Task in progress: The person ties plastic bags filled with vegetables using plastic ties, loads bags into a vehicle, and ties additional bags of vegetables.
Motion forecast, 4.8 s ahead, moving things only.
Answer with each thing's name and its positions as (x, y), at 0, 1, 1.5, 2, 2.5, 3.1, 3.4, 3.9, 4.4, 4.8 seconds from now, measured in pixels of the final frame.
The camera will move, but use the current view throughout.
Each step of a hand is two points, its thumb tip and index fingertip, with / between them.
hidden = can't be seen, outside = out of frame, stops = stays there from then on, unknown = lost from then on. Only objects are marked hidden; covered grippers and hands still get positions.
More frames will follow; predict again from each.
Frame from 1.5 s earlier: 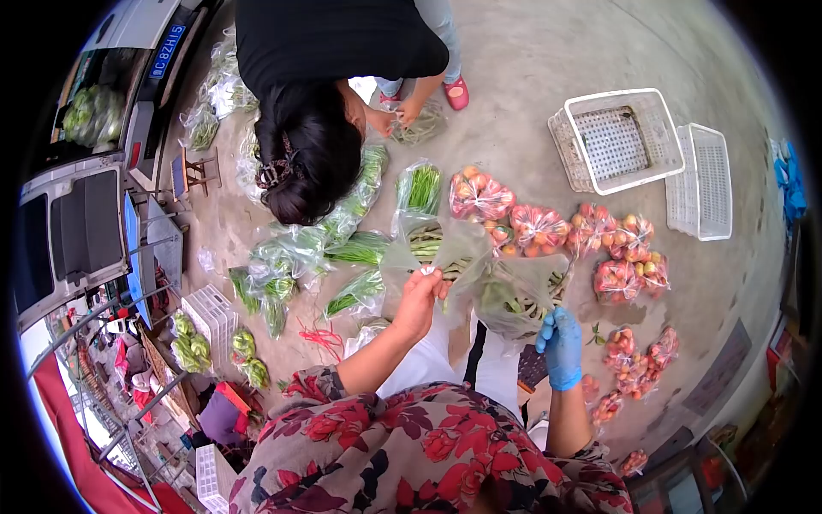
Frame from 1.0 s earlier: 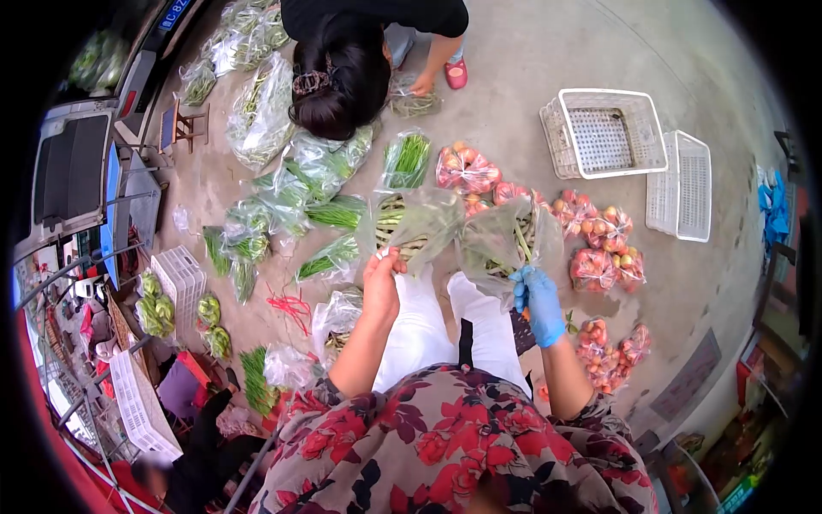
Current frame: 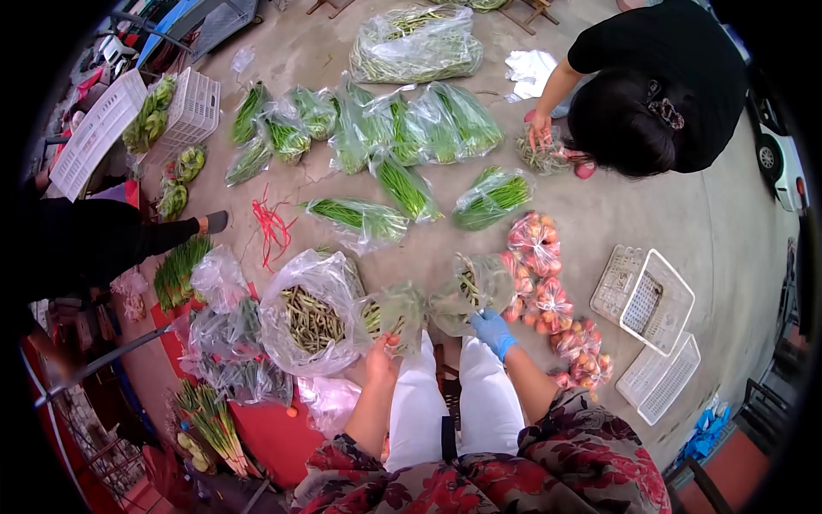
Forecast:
clear plastic bag of green beans: (392, 317) (383, 297) (394, 313) (392, 307) (391, 304) (386, 302) (387, 300) (395, 299) stops
clear plastic bag of green beans: (470, 293) (450, 269) stops
left hand: (385, 335)/(389, 333) (384, 309)/(390, 306) (388, 335)/(392, 331) (400, 307)/(403, 306) (382, 310)/(383, 317) (393, 318)/(392, 304) (406, 314)/(405, 302) (381, 311)/(384, 314) (406, 310)/(403, 315) (411, 301)/(414, 308)
right hand: (473, 315)/(476, 319) (400, 307)/(396, 310) (422, 313)/(416, 315) (402, 317)/(404, 319) (411, 305)/(418, 304) (402, 292)/(400, 297) (396, 311)/(399, 317) (408, 289)/(409, 296) (416, 298)/(416, 300) (409, 301)/(410, 304)

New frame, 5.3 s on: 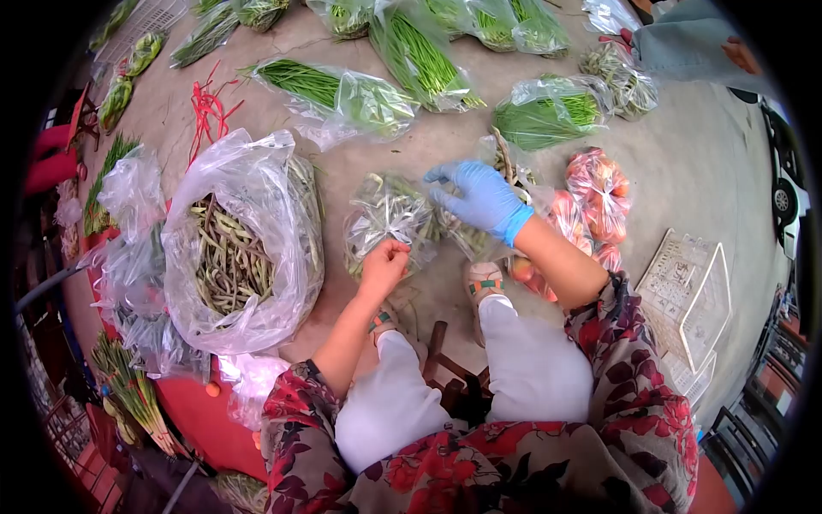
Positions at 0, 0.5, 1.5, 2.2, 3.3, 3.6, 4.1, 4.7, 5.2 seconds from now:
clear plastic bag of green beans: (390, 224) (397, 219) (397, 219) (397, 219) (397, 219) (397, 219) (380, 223) (363, 214) (312, 198)
clear plastic bag of green beans: (485, 206) (501, 189) (490, 189) (491, 188) (494, 186) (477, 190) (478, 199) (465, 189) (441, 157)
left hand: (404, 253)/(409, 252) (537, 239)/(532, 238) (474, 188)/(480, 191) (472, 201)/(469, 199) (474, 173)/(473, 184) (510, 212)/(507, 195) (393, 240)/(389, 230) (367, 210)/(363, 215) (295, 239)/(296, 231)
right hand: (436, 193)/(438, 175) (539, 177)/(530, 185) (541, 192)/(536, 192) (531, 186)/(523, 192) (532, 187)/(524, 185) (501, 201)/(496, 193) (486, 210)/(486, 207) (495, 180)/(492, 185) (500, 167)/(492, 184)

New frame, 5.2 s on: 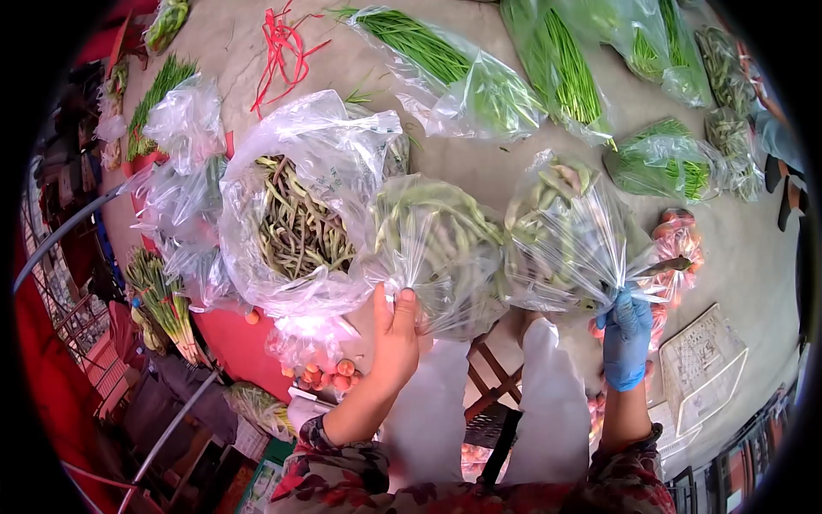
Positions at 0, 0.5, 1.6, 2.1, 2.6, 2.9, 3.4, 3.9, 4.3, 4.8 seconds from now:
left hand: (408, 293)/(407, 276) outside unknown

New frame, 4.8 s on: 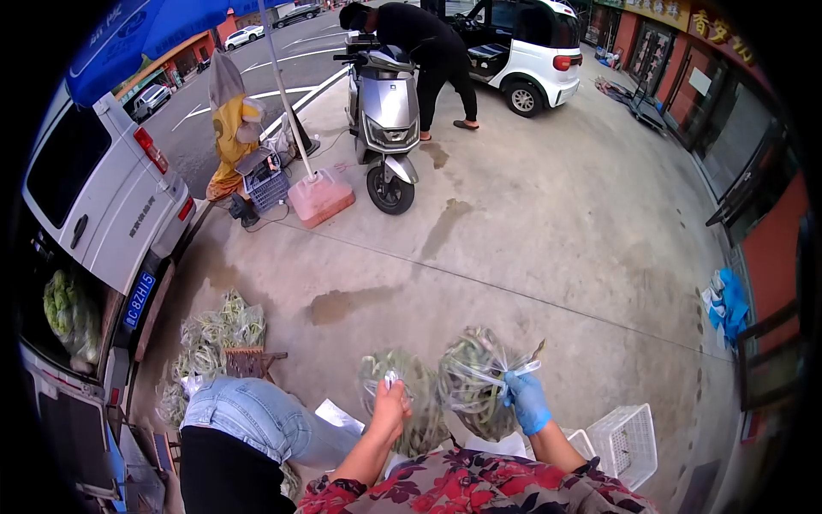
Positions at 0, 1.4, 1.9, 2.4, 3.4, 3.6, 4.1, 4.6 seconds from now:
clear plastic bag of green beans: (403, 398) (492, 108) (497, 83) (493, 63) (465, 56) (466, 57) (482, 56) (495, 48)
clear plastic bag of green beans: (480, 380) (539, 125) (525, 89) (518, 69) (482, 60) (482, 60) (499, 65) (506, 68)
left hand: (401, 381)/(398, 385) (490, 80)/(489, 80) (493, 61)/(493, 61) (492, 47)/(492, 47) (466, 46)/(466, 46) (466, 47)/(466, 47) (484, 46)/(484, 46) (498, 38)/(497, 39)
right hand: (508, 374)/(505, 381) (546, 93)/(544, 94) (532, 66)/(532, 67) (522, 49)/(521, 50) (484, 45)/(483, 46) (484, 47)/(484, 47) (502, 52)/(501, 52) (505, 54)/(504, 54)

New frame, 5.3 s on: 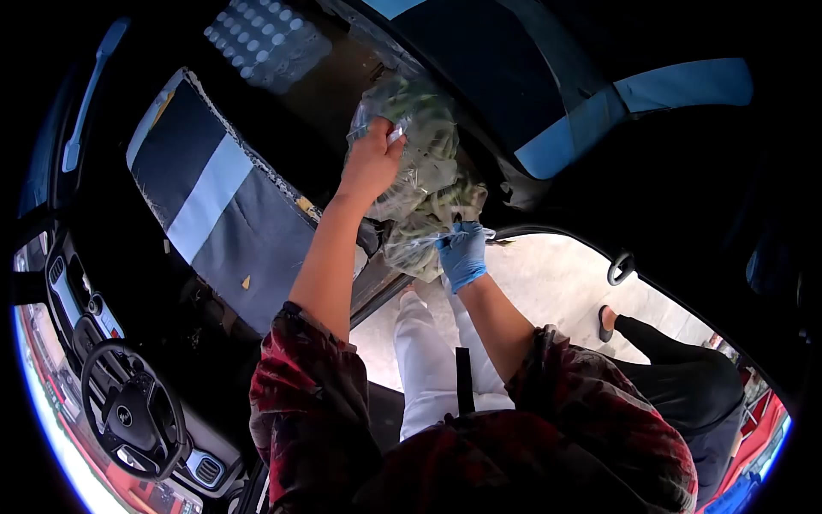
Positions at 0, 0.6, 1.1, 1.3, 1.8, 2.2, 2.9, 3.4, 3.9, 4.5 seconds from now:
clear plastic bag of green beans: (405, 144) (377, 144) (384, 140) (384, 140) (384, 140) (384, 140) hidden hidden hidden hidden
clear plastic bag of green beans: (437, 231) (440, 196) (442, 188) (438, 198) (438, 198) (438, 198) hidden hidden hidden hidden
left hand: (403, 138)/(390, 133) (373, 130)/(373, 123) (412, 207)/(411, 189) (452, 269)/(454, 254) (533, 353)/(537, 342) (609, 368)/(608, 362) (704, 362)/(700, 359) (772, 320)/(769, 318) (769, 335)/(766, 336) (764, 347)/(762, 348)
right hand: (462, 219)/(461, 223) (457, 205)/(456, 210) (460, 223)/(451, 222) (482, 287)/(469, 283) (554, 355)/(548, 345) (610, 377)/(609, 369) (695, 378)/(696, 370) (757, 349)/(759, 339) (763, 357)/(764, 351) (750, 381)/(751, 376)

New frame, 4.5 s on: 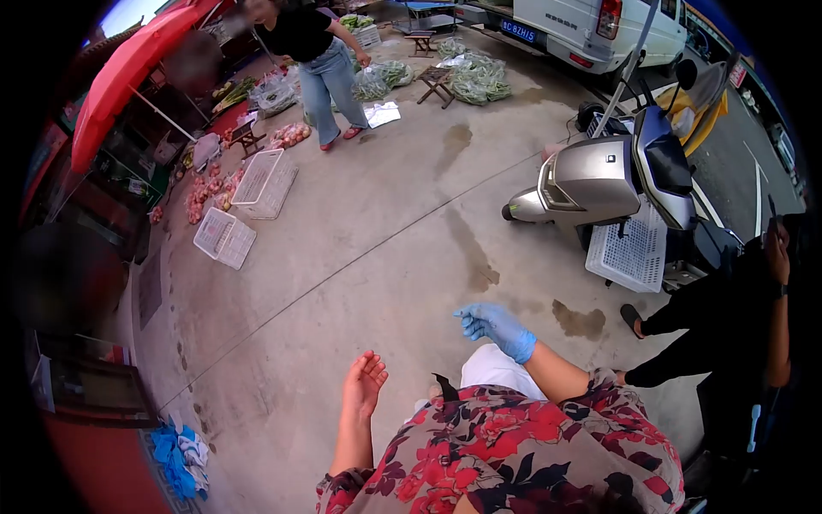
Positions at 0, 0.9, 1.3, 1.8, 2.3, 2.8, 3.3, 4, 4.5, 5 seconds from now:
wooden folding stool with brown woven seat: (435, 85) (435, 85) (435, 85) (435, 85) (435, 85) (435, 85) (433, 80) (415, 91) stops
clear plastic bag of green beans: (470, 90) (470, 90) (470, 90) (470, 90) (470, 90) (470, 90) (470, 90) (471, 90) (467, 85) (451, 87)
left hand: (364, 357)/(371, 354) (375, 104)/(380, 104) (410, 42)/(414, 44) (455, 33)/(458, 35) (461, 32)/(463, 33) (454, 45)/(450, 49) (448, 75)/(443, 72) (452, 79)/(449, 80) (462, 80)/(463, 80) (441, 82)/(442, 87)
right hand: (474, 310)/(461, 316) (418, 71)/(410, 78) (463, 39)/(456, 43) (489, 25)/(484, 28) (478, 28)/(475, 30) (462, 47)/(461, 50) (451, 69)/(452, 66) (459, 80)/(461, 82) (461, 72)/(461, 73) (456, 74)/(454, 76)

